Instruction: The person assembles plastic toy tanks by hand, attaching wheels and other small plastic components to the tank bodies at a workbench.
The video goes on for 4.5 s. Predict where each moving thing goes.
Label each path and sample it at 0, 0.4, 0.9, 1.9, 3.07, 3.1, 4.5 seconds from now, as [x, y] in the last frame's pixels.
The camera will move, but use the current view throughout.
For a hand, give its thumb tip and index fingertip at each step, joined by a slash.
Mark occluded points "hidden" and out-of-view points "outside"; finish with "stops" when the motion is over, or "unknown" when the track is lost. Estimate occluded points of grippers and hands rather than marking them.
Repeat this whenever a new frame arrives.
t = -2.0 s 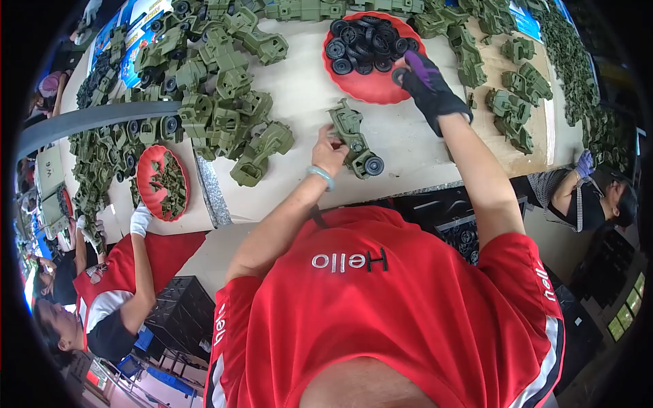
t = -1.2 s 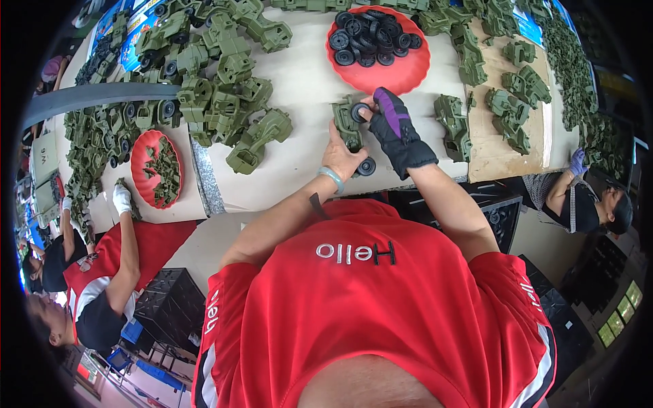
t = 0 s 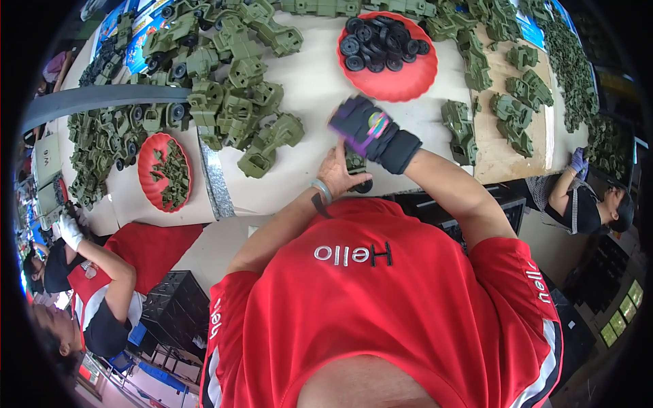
green toy vehicle body: [355, 160] [359, 173] [358, 161] hidden hidden hidden hidden
green toy vehicle body: [274, 32] [274, 32] [274, 32] [282, 37] [349, 150] [348, 150] [351, 155]
left hand: [367, 177]/[340, 135] [370, 184]/[360, 153] [373, 180]/[350, 142] [302, 35]/[276, 21] [336, 186]/[349, 168] [337, 189]/[353, 167] [338, 168]/[343, 141]
right hand: [345, 134]/[335, 124] [341, 151]/[332, 143] [341, 123]/[338, 113] [421, 145]/[418, 135] [412, 70]/[411, 51] [410, 76]/[409, 54] [382, 160]/[369, 139]

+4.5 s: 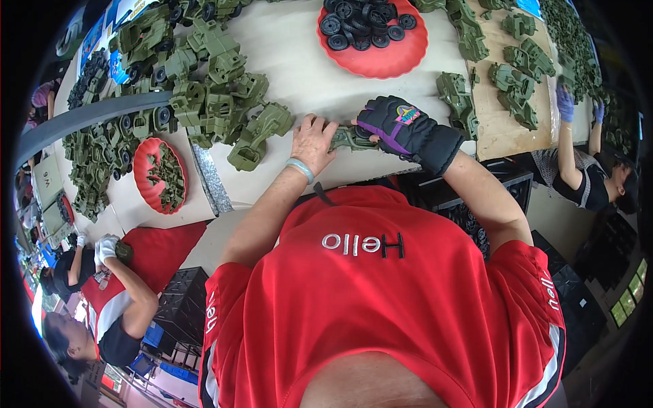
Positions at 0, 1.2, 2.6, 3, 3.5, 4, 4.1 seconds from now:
green toy vehicle body: [345, 137] [337, 140] [328, 120] [347, 125] stops
black toy wheel: [362, 132] hidden [344, 146] [346, 163] stops
black toy wheel: hidden hidden [379, 107] [383, 108] [374, 117] stops
left hand: [331, 152]/[334, 123] [338, 157]/[338, 129] [328, 139]/[319, 113] [348, 149]/[337, 128] stops
right hand: [375, 139]/[359, 119] [346, 141]/[340, 127] [389, 109]/[385, 98] [389, 108]/[384, 101] [380, 115]/[376, 108] stops

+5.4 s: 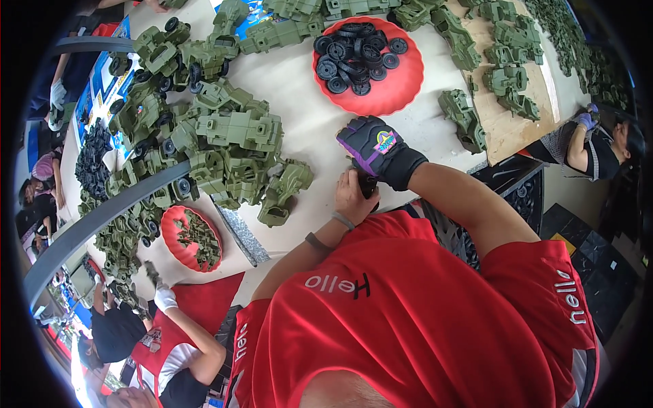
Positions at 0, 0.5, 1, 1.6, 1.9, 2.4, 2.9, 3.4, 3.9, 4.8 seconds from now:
green toy vehicle body: [365, 178] [367, 172] [368, 172] [371, 178] [370, 179] [372, 184] [372, 182] [372, 176] [367, 160] [367, 165]
black toy wheel: hidden hidden [409, 129] [393, 172] [394, 172] [393, 179] [393, 186] [392, 192] [389, 193] [387, 191]
left hand: [375, 189]/[359, 167] [373, 190]/[355, 172] [366, 194]/[371, 173] [361, 192]/[358, 167] [360, 191]/[357, 169] [365, 189]/[362, 173] [365, 189]/[363, 172] [349, 173]/[361, 148] [391, 178]/[342, 153] [390, 181]/[347, 155]
right hand: [353, 150]/[348, 139] [346, 83]/[355, 73] [411, 142]/[414, 128] [400, 181]/[388, 163] [397, 176]/[388, 155] [372, 175]/[366, 162] [375, 175]/[369, 159] [386, 165]/[381, 155] [355, 87]/[350, 80] [356, 145]/[343, 130]

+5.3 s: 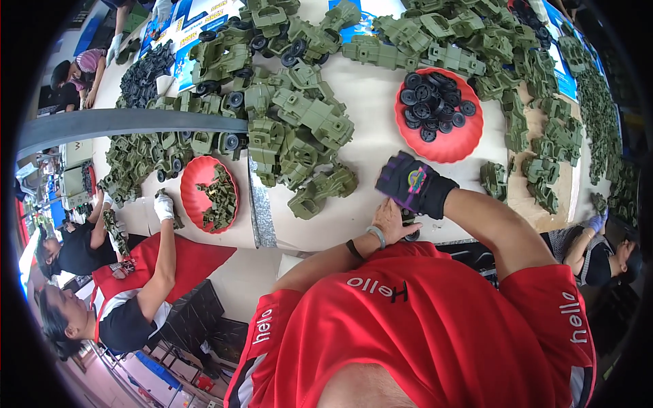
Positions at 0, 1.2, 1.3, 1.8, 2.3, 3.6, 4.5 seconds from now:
green toy vehicle body: [407, 215] [311, 6] outside [242, 12] hidden hidden hidden
green toy vehicle with wheels: hidden hidden hidden [285, 38] [235, 54] hidden hidden
left hand: [418, 226]/[395, 192] [322, 34]/[296, 1] [288, 28]/outside [259, 40]/[274, 5] [214, 46]/[213, 44] [280, 110]/[274, 61] [232, 59]/[228, 26]
right hand: [392, 188]/[387, 178] [456, 182]/[455, 176] [454, 183]/[452, 177] [436, 195]/[433, 189] [435, 204]/[433, 198] [420, 207]/[419, 201] [421, 207]/[419, 202]

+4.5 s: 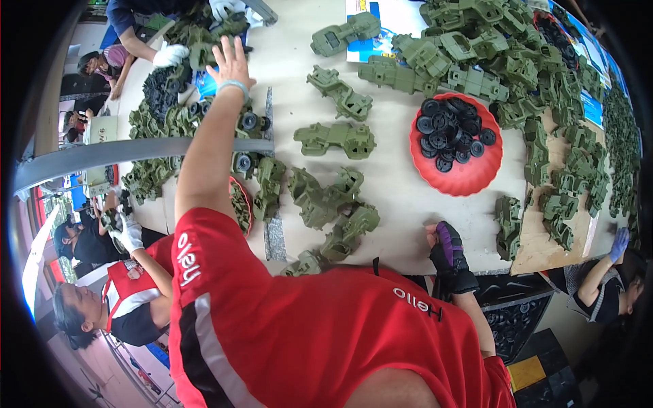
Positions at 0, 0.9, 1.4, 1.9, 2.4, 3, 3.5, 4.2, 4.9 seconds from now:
bunch of green toy vehicle bodies: [333, 212] [335, 210] [332, 117] [322, 43] [332, 49] stops
green toy vehicle body: [268, 187] [268, 187] [268, 187] [268, 187] [270, 178] [332, 111] hidden hidden hidden
green toy vehicle body: [508, 226] [508, 226] [508, 226] [508, 226] [508, 226] [508, 226] [511, 218] [389, 213] [401, 214]
left hand: [248, 73]/[242, 39] [315, 258]/[298, 249] [338, 152]/[324, 149] [338, 74]/[327, 77] [287, 199]/[265, 179] [324, 100]/[309, 89] [369, 170]/[370, 154] [400, 218]/[383, 193] [399, 228]/[393, 185]
right hand: [432, 235]/[431, 229] [367, 246]/[374, 223] [371, 124]/[378, 111] [360, 73]/[367, 53] [408, 219]/[406, 206] [418, 239]/[417, 230] [505, 230]/[522, 219] [464, 162]/[468, 142] [473, 157]/[477, 151]

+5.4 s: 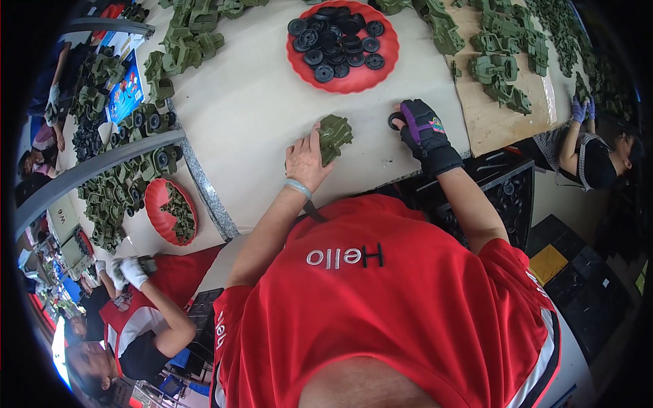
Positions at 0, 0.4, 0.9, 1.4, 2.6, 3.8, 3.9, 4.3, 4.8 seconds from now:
green toy vehicle body: [330, 144] [328, 150] [321, 138] [324, 137] [322, 156] [336, 146] [341, 150] [335, 153] [325, 157]
black toy wheel: [397, 120] [395, 123] [346, 131] [338, 129] hidden hidden hidden hidden hidden
black toy wheel: hidden hidden hidden hidden hidden [368, 140] [365, 142] [351, 144] hidden
left hand: [331, 164]/[317, 123] [334, 163]/[310, 126] [326, 158]/[302, 126] [333, 160]/[303, 129] [330, 168]/[310, 133] [321, 156]/[326, 130] [329, 166]/[326, 141] [331, 167]/[327, 145] [322, 174]/[319, 148]
right hand: [399, 122]/[399, 110] [396, 133]/[395, 116] [353, 144]/[342, 122] [342, 142]/[333, 119] [312, 127]/[309, 117] [367, 137]/[366, 131] [363, 138]/[364, 134] [354, 141]/[358, 134] [340, 141]/[346, 128]

